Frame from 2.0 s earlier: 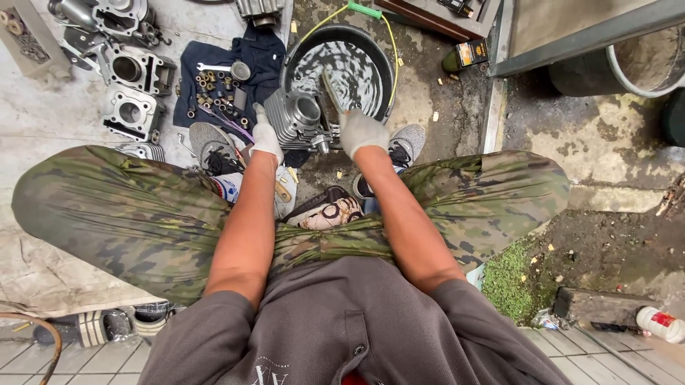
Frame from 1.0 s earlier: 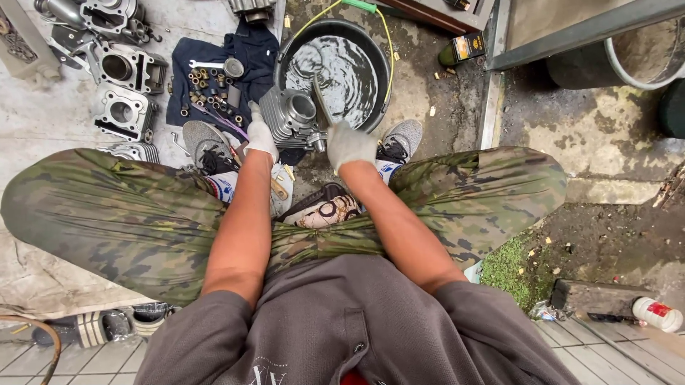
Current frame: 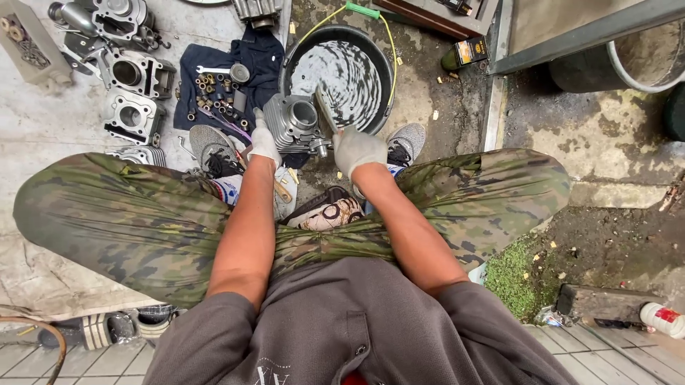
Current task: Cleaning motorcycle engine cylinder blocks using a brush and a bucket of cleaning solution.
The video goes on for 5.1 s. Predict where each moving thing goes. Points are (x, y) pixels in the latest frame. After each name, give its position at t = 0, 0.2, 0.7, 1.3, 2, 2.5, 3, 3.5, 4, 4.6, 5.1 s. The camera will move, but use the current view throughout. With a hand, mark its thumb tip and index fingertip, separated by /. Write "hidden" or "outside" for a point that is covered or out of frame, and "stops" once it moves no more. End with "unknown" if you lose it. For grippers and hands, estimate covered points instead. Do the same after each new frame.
long-handled scrub brush: (325, 112) (325, 103) (326, 102) (323, 117) (327, 110) (321, 116) (322, 96) (341, 94) (322, 120) (326, 99) (321, 103)
right hand: (340, 135)/(349, 145) (339, 131)/(344, 138) (338, 126)/(345, 135) (335, 141)/(342, 152) (340, 128)/(351, 141) (333, 143)/(337, 151) (333, 125)/(337, 133) (351, 117)/(360, 128) (336, 148)/(339, 160) (340, 123)/(348, 134) (337, 129)/(345, 139)

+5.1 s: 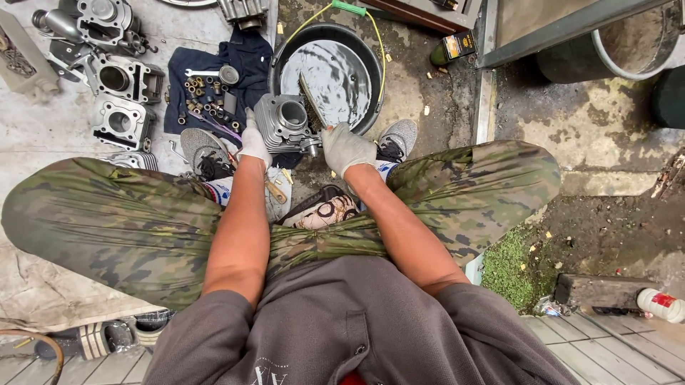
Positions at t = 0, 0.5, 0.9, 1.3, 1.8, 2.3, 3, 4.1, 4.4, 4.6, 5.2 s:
left hand: (252, 97)/(259, 113) (249, 101)/(258, 114) (250, 98)/(259, 115) (255, 95)/(259, 114) (252, 93)/(258, 113) (251, 93)/(260, 113) (250, 95)/(260, 112) (253, 93)/(265, 116) (264, 89)/(269, 112) (267, 103)/(268, 103) (275, 115)/(273, 104)

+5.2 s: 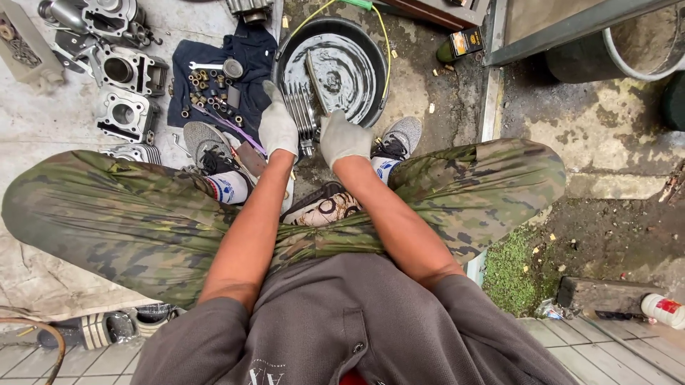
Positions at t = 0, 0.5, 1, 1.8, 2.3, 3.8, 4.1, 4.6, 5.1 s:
long-handled scrub brush: (317, 86) (322, 117) (344, 106) (316, 79) (329, 103) (334, 113) (339, 86) (336, 96) (319, 101)
left hand: (282, 108)/(280, 96) (278, 94)/(281, 101) (271, 85)/(281, 99) (266, 85)/(297, 120) (294, 119)/(293, 100) (291, 117)/(296, 105) (291, 120)/(293, 107) (288, 117)/(284, 96) (281, 108)/(273, 91)
right hand: (327, 119)/(336, 128) (339, 152)/(345, 159) (354, 125)/(361, 136) (334, 109)/(341, 120) (355, 128)/(359, 136) (349, 133)/(360, 146) (349, 109)/(357, 120) (350, 115)/(360, 130) (337, 139)/(349, 150)

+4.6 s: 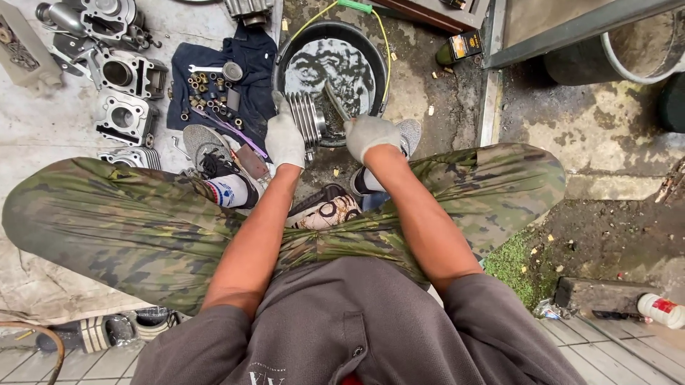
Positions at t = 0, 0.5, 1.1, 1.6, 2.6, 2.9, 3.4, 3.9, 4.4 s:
finned metal cylinder block: (305, 121) (301, 121) (304, 119) (303, 122) (307, 119) (302, 121) (300, 119) (305, 105) (306, 122)
long-handled scrub brush: (335, 104) (319, 109) (319, 94) (313, 83) (314, 102) (318, 122) (314, 115) (315, 81) (320, 98)
left hand: (287, 124)/(283, 103) (281, 115)/(272, 99) (286, 116)/(277, 96) (288, 120)/(276, 97) (289, 120)/(288, 99) (283, 110)/(282, 101) (271, 93)/(288, 110) (286, 97)/(282, 84) (282, 107)/(278, 98)
right hand: (350, 122)/(360, 137) (337, 146)/(348, 157) (333, 131)/(341, 142) (329, 120)/(337, 129) (332, 139)/(340, 150) (342, 158)/(351, 164) (334, 151)/(340, 159) (333, 114)/(339, 126) (338, 130)/(343, 137)

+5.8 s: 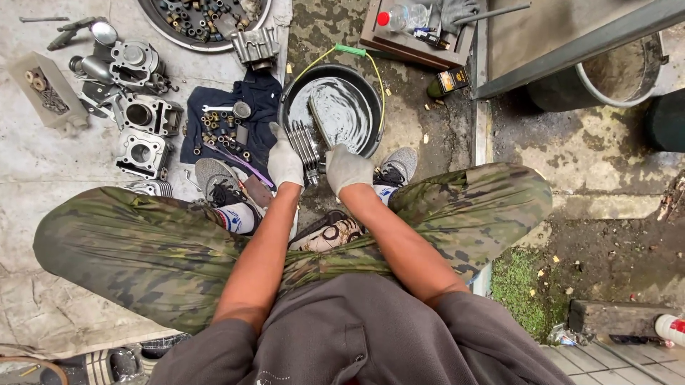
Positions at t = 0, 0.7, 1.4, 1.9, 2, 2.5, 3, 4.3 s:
long-handled scrub brush: (319, 124) (318, 121) (339, 137) (329, 139) (325, 135) (318, 123) (321, 150) (318, 144)
left hand: (282, 135)/(278, 127) (284, 137)/(278, 129) (274, 120)/(290, 140) (286, 140)/(280, 127) (287, 138)/(286, 132) (283, 141)/(282, 133) (284, 150)/(276, 134) (284, 147)/(276, 129)
right hand: (334, 153)/(339, 160) (331, 150)/(336, 159) (349, 154)/(357, 162) (345, 165)/(358, 177) (337, 163)/(346, 170) (335, 152)/(340, 161) (337, 174)/(344, 188) (335, 179)/(340, 185)

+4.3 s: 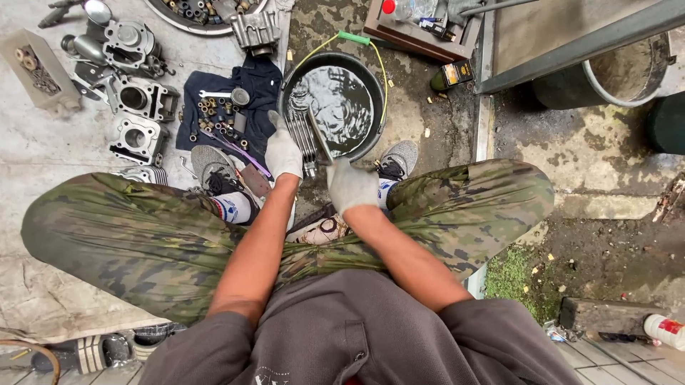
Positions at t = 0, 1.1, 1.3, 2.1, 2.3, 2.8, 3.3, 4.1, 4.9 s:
long-handled scrub brush: (319, 135) (328, 139) (315, 115) (317, 121) (321, 128) (316, 114) (322, 137) (335, 123) (315, 108)
left hand: (284, 137)/(276, 118) (284, 132)/(275, 117) (284, 133)/(284, 129) (283, 140)/(282, 128) (276, 121)/(284, 129) (283, 138)/(279, 123) (284, 139)/(283, 126) (279, 122)/(277, 122) (284, 133)/(275, 119)
right hand: (336, 170)/(341, 176) (343, 168)/(352, 178) (331, 143)/(338, 152) (331, 152)/(336, 161) (334, 159)/(336, 171) (336, 145)/(337, 150) (341, 165)/(343, 177) (349, 140)/(354, 153) (332, 139)/(336, 147)

